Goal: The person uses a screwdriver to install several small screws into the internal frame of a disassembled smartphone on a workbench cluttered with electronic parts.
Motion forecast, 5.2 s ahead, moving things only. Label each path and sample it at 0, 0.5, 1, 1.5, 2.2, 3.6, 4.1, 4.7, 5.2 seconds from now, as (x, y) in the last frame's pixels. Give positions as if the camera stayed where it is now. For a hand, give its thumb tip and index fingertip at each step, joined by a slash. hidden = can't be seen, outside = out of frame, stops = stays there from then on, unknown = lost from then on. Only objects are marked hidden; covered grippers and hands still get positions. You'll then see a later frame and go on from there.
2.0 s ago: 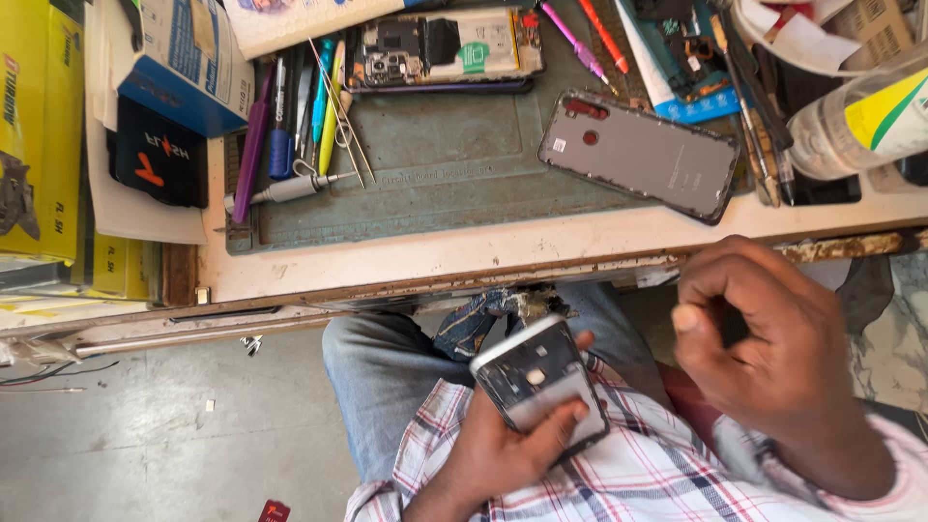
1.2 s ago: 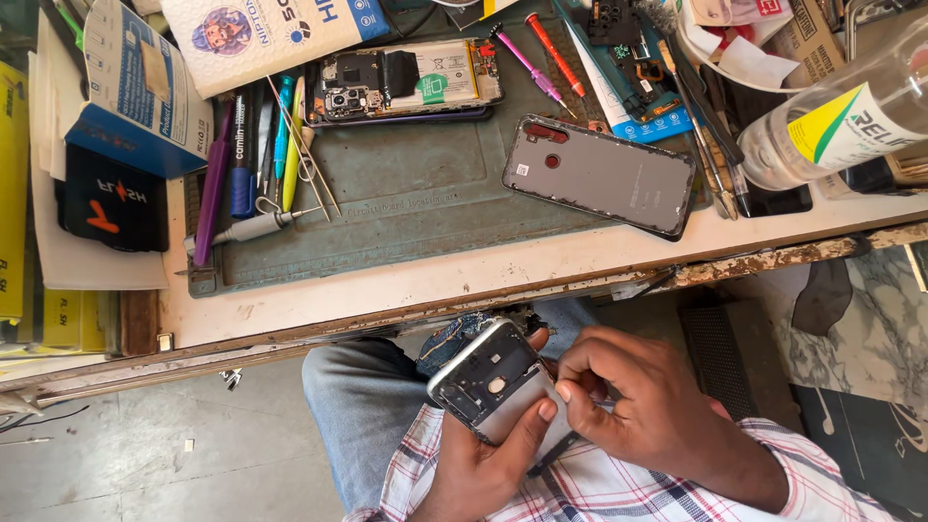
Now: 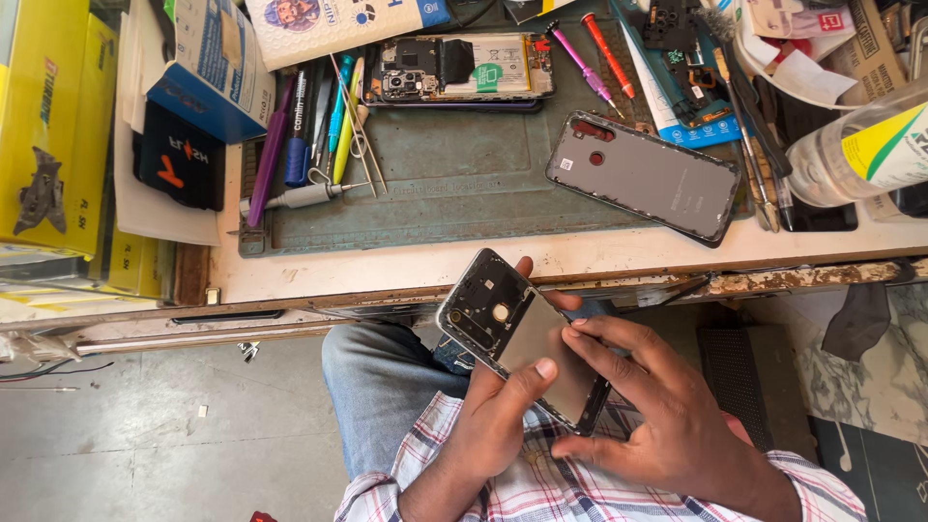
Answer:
smartphone with its back removed: (525, 342) (549, 332) (558, 346) (563, 356) (569, 366) (582, 416) (550, 393) (547, 374) (570, 368)
left hand: (549, 360)/(522, 270) (570, 365)/(521, 275) (586, 371)/(519, 280) (605, 411)/(537, 289) (608, 430)/(540, 304) (579, 453)/(627, 354) (547, 417)/(579, 317) (551, 410)/(547, 292) (600, 426)/(552, 309)
right hand: (560, 464)/(571, 333) (596, 425)/(581, 357) (613, 394)/(605, 381) (601, 398)/(618, 395) (615, 389)/(624, 377) (652, 341)/(665, 323) (660, 323)/(650, 301) (596, 357)/(590, 309) (600, 399)/(577, 284)

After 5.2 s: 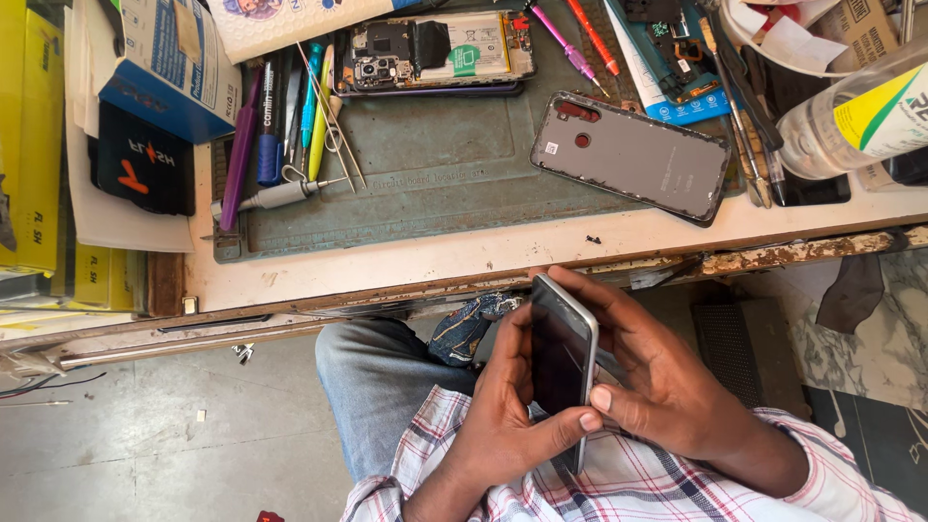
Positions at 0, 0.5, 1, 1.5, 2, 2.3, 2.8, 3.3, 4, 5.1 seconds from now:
smartphone with its back removed: (563, 362) (572, 366) (573, 367) (569, 365) (572, 367) (570, 368) (553, 363) (521, 370) (506, 361) (491, 359)
left hand: (596, 421)/(542, 302) (607, 427)/(550, 306) (599, 424)/(542, 306) (597, 423)/(541, 307) (596, 425)/(542, 308) (595, 423)/(543, 308) (570, 414)/(545, 299) (471, 359)/(570, 355) (466, 356)/(523, 278) (471, 377)/(486, 276)
right hand: (594, 395)/(565, 276) (607, 405)/(570, 280) (601, 408)/(575, 287) (601, 401)/(571, 286) (601, 405)/(571, 289) (601, 406)/(569, 291) (580, 397)/(568, 271) (569, 379)/(557, 301) (528, 420)/(527, 375) (543, 422)/(537, 398)

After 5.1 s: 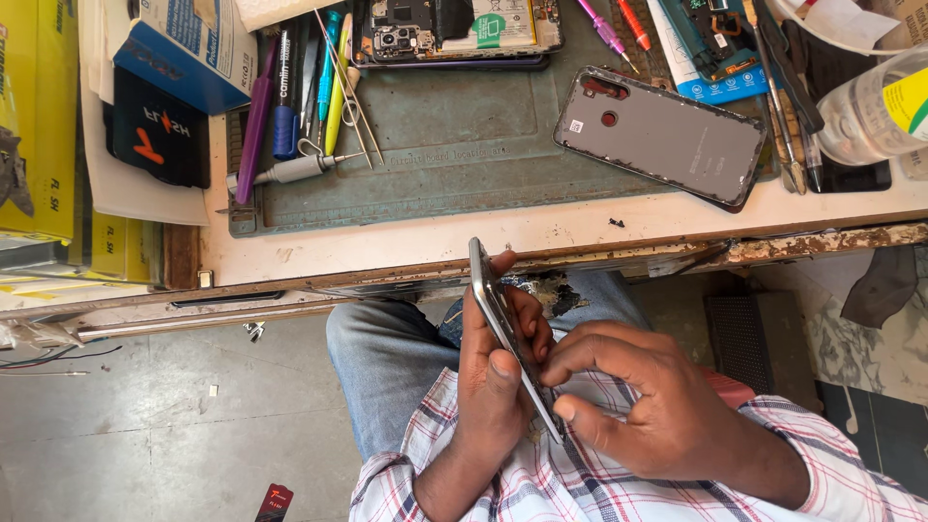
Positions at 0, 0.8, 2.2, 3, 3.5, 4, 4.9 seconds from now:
smartphone with its back removed: (513, 342) (459, 334) (446, 321) (456, 327) (469, 317) (450, 347) (412, 349)
gray phone back cover: (660, 138) (660, 138) (660, 138) (660, 138) (660, 138) (668, 128) (546, 140)
left hand: (495, 359)/(509, 257) (410, 343)/(465, 249) (377, 330)/(450, 223) (414, 349)/(449, 229) (429, 332)/(490, 215) (407, 337)/(458, 244) (375, 349)/(422, 257)
right hand: (565, 407)/(558, 383) (592, 423)/(611, 423) (580, 404)/(602, 404) (517, 423)/(539, 401) (618, 363)/(639, 374) (674, 204)/(697, 114) (578, 203)/(570, 166)

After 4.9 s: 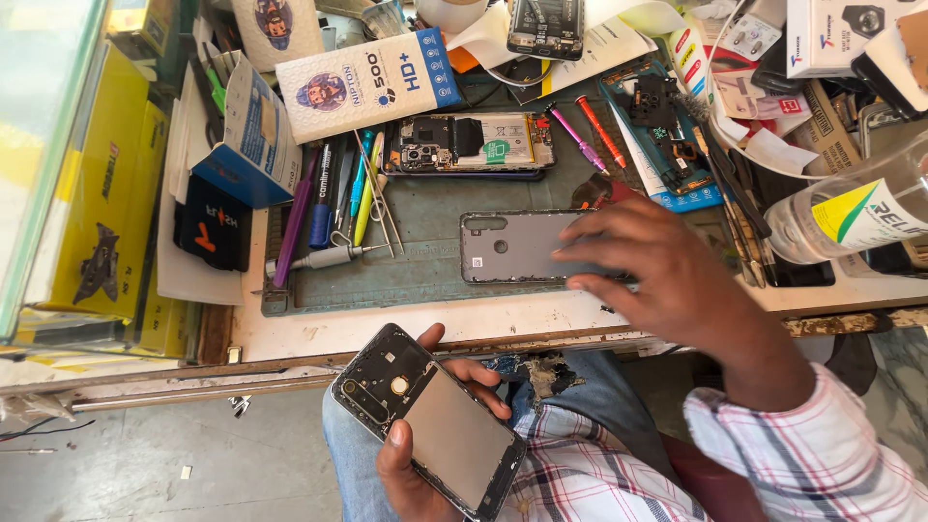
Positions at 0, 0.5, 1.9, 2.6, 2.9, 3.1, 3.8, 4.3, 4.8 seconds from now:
smartphone with its back removed: (429, 421) (433, 401) (428, 375) (427, 376) (436, 372) (431, 374) (429, 379) (552, 336) (758, 306)
gray phone back cover: (548, 246) (546, 250) (550, 243) (550, 243) (550, 243) (546, 241) (617, 226) (617, 226) (591, 242)
tinted screen protector sheet with orange logo: (606, 194) (606, 194) (659, 223) (731, 81) (704, 88) (618, 67) stops
left hand: (400, 420)/(436, 334) (418, 405)/(449, 315) (413, 356)/(445, 296) (417, 362)/(445, 298) (423, 360)/(454, 295) (417, 364)/(452, 299) (412, 377)/(434, 295) (566, 370)/(555, 304) (547, 298)/(538, 286)
right hand: (573, 290)/(564, 260) (536, 288)/(542, 273) (672, 287)/(684, 221) (759, 181)/(788, 141) (648, 213)/(659, 164) (568, 332)/(549, 258) (575, 371)/(572, 290) (586, 419)/(582, 285) (770, 386)/(791, 268)

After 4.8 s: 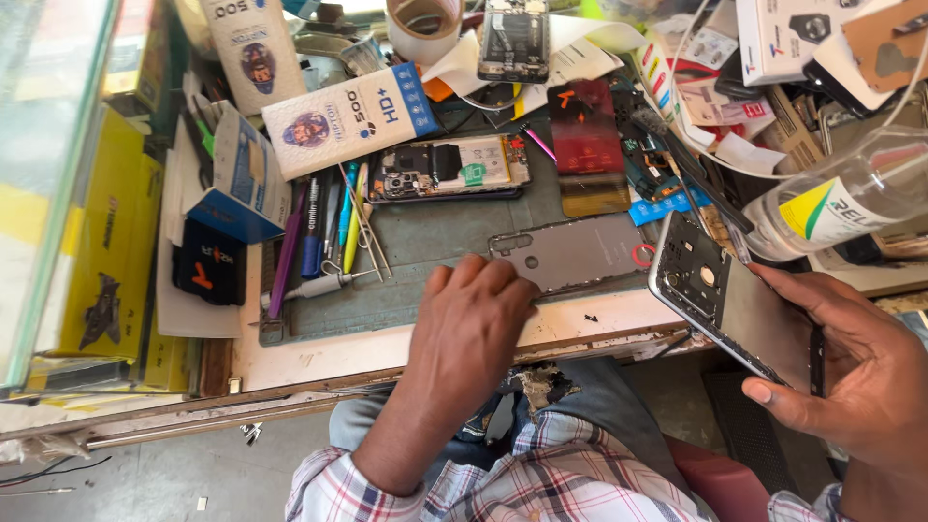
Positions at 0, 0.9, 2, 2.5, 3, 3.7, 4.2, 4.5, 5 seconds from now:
smartphone with its back removed: (737, 307) (687, 383) (581, 322) (508, 270) (517, 252) (505, 256) (505, 250) (505, 250) (517, 260)
gray phone back cover: (571, 254) (581, 254) (613, 157) stops
gray precision screwdriver: (319, 286) (319, 286) hidden (324, 275) (343, 271) (332, 277) (397, 262) (593, 240) (647, 207)
left hand: (533, 309)/(525, 298) (543, 310)/(538, 211) (387, 222)/(387, 211) (347, 265)/(342, 262) (334, 262)/(332, 257) (334, 283)/(335, 270) (406, 275)/(385, 246) (568, 271)/(557, 237) (521, 287)/(499, 225)
right hand: (752, 386)/(766, 269) (721, 456)/(702, 331) (625, 385)/(602, 271) (550, 322)/(519, 226) (550, 299)/(521, 206) (545, 295)/(520, 213) (568, 261)/(552, 191) (646, 251)/(652, 228) (676, 181)/(685, 161)

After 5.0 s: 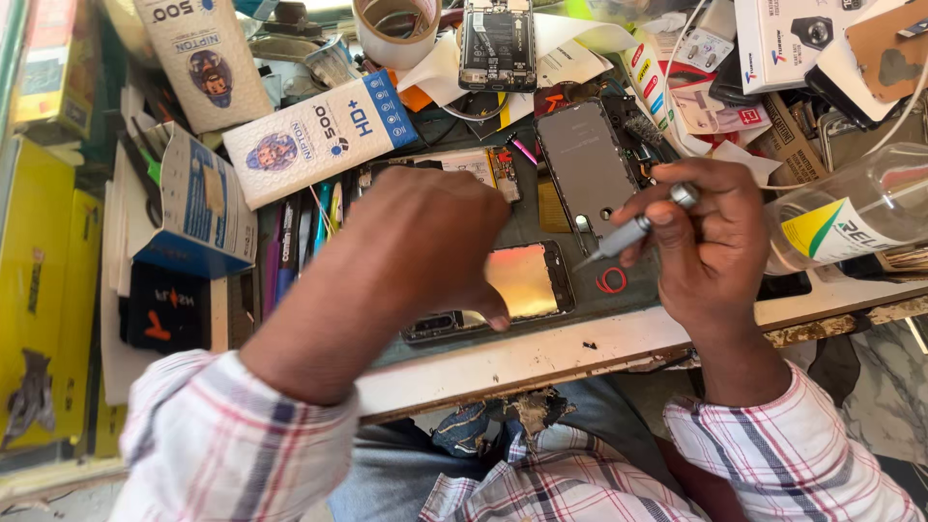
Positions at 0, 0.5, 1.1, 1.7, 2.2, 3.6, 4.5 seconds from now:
gray precision screwdriver: (629, 233) (624, 251) (599, 276) (586, 290) (583, 280) (598, 288) (595, 288)
left hand: (496, 321)/(470, 252) (503, 336)/(487, 254) (491, 335)/(495, 246) (489, 337)/(498, 243) (489, 338)/(498, 249) (489, 340)/(494, 257) (491, 341)/(495, 256)
right hand: (660, 205)/(669, 180) (635, 256)/(665, 189) (588, 295)/(602, 230) (577, 320)/(594, 255) (562, 329)/(585, 235) (616, 291)/(601, 250) (609, 289)/(597, 256)

